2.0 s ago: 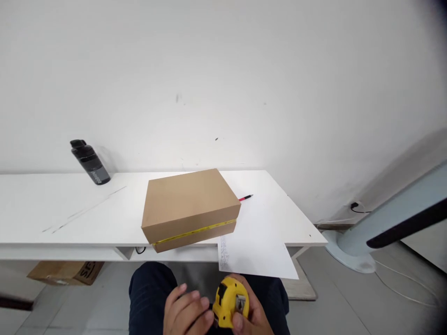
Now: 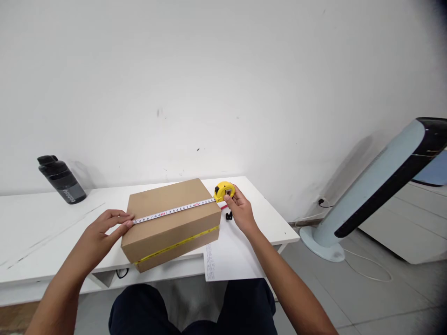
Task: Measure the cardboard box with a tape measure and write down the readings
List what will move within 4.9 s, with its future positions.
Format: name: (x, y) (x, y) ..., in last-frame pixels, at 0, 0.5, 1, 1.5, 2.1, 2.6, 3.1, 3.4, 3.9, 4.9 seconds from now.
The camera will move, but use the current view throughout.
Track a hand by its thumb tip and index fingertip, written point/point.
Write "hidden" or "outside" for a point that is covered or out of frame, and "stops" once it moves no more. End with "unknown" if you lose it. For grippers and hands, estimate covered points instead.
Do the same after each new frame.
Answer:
brown cardboard box with yellow tape: (172, 223) (172, 223) (172, 223) (173, 223) (171, 223) (170, 251) stops
yellow tape measure: (224, 192) (227, 200) (209, 289) (199, 264) (189, 273) (242, 258) (206, 247) (215, 174) (203, 185) (204, 184)
left hand: (131, 221)/(133, 220) (122, 232)/(119, 233) (191, 268)/(198, 258) (127, 203)/(133, 205) (122, 213)/(144, 212) (102, 328)/(119, 286) (136, 284)/(146, 275) (115, 198)/(118, 194) (130, 210)/(142, 198) (127, 202)/(136, 202)
right hand: (226, 193)/(225, 182) (227, 206)/(232, 187) (213, 303)/(215, 271) (201, 268)/(203, 229) (193, 275)/(196, 226) (246, 259)/(232, 230) (208, 276)/(211, 229) (217, 177)/(220, 169) (204, 188)/(207, 178) (206, 186)/(209, 177)

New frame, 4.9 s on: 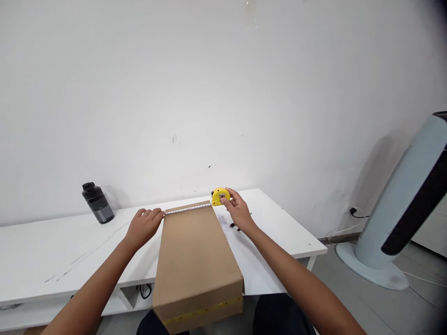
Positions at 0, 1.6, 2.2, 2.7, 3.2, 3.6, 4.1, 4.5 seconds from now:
brown cardboard box with yellow tape: (196, 264) (203, 245) (205, 238) (195, 227) (198, 226) stops
yellow tape measure: (220, 196) hidden outside (242, 324) (247, 303) (237, 275) (225, 278) (233, 267)
left hand: (155, 216)/(162, 216) (199, 279)/(207, 240) (197, 276)/(206, 242) (201, 266)/(204, 239) (234, 304)/(230, 275) (202, 297)/(213, 290) (205, 297)/(205, 285) (199, 277)/(203, 283)

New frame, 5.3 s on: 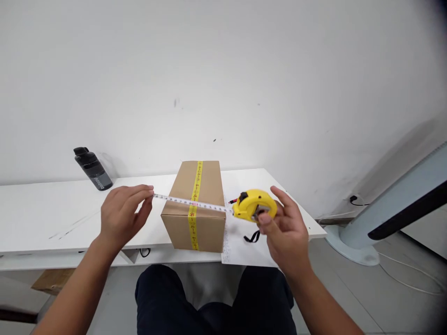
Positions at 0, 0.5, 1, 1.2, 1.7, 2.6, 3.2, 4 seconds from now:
yellow tape measure: (254, 206) (240, 197) (239, 194) (240, 195) (240, 194) (265, 273) (262, 269) (273, 257)
left hand: (150, 201)/(155, 197) (154, 208)/(161, 202) (149, 209)/(161, 202) (149, 208)/(162, 202) (156, 209)/(161, 200) (218, 292)/(224, 294) (244, 289)/(250, 280) (281, 277)/(278, 243)
right hand: (259, 215)/(264, 191) (245, 204)/(244, 186) (245, 201)/(243, 184) (246, 201)/(243, 184) (245, 200)/(242, 183) (284, 281)/(271, 255) (275, 266)/(265, 251) (263, 207)/(256, 208)

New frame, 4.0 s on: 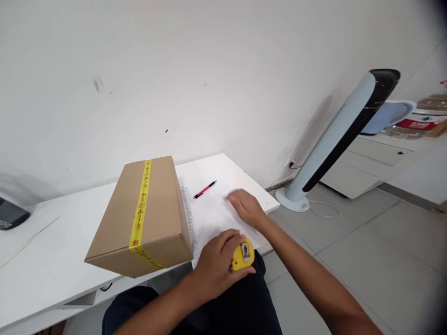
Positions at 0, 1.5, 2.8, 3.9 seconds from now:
yellow tape measure: (242, 254) (231, 234) stops
left hand: (252, 273)/(244, 237) (237, 248)/(236, 226) stops
right hand: (225, 201)/(220, 202) (182, 193)/(193, 195) stops

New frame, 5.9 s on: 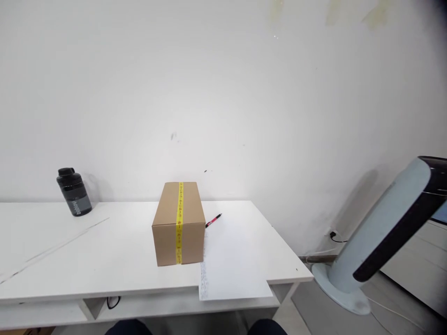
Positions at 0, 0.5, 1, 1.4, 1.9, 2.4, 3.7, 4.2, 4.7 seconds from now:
brown cardboard box with yellow tape: (180, 222) (180, 222) (180, 222) (180, 222) (180, 222) (180, 222) (151, 244) (152, 241) (152, 241)
yellow tape measure: hidden hidden outside (227, 211) (217, 212) (222, 241) (240, 236) (192, 273) (193, 272)

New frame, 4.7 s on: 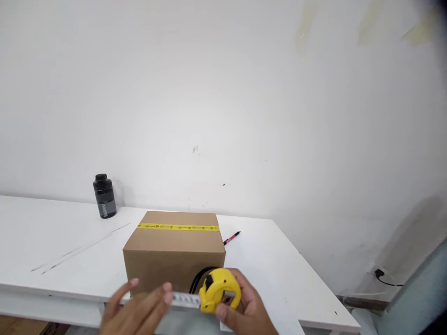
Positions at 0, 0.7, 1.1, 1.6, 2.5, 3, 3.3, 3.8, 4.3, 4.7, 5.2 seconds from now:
brown cardboard box with yellow tape: (175, 249) (175, 249) (175, 249) (175, 249) (177, 248) (174, 247) (175, 248) (175, 248) (187, 255) (185, 254) (181, 256)
yellow tape measure: (220, 291) (236, 235) (238, 234) (249, 277) (229, 304) (219, 306) (220, 309) (220, 309) (243, 304) (238, 315) (234, 323)
right hand: (218, 307)/(214, 278) (236, 240)/(234, 223) (235, 240)/(235, 221) (244, 288)/(243, 255) (230, 304)/(226, 278) (218, 301)/(217, 274) (219, 303)/(217, 276) (219, 303)/(220, 276) (241, 297)/(233, 268) (238, 308)/(231, 276) (232, 313)/(227, 286)

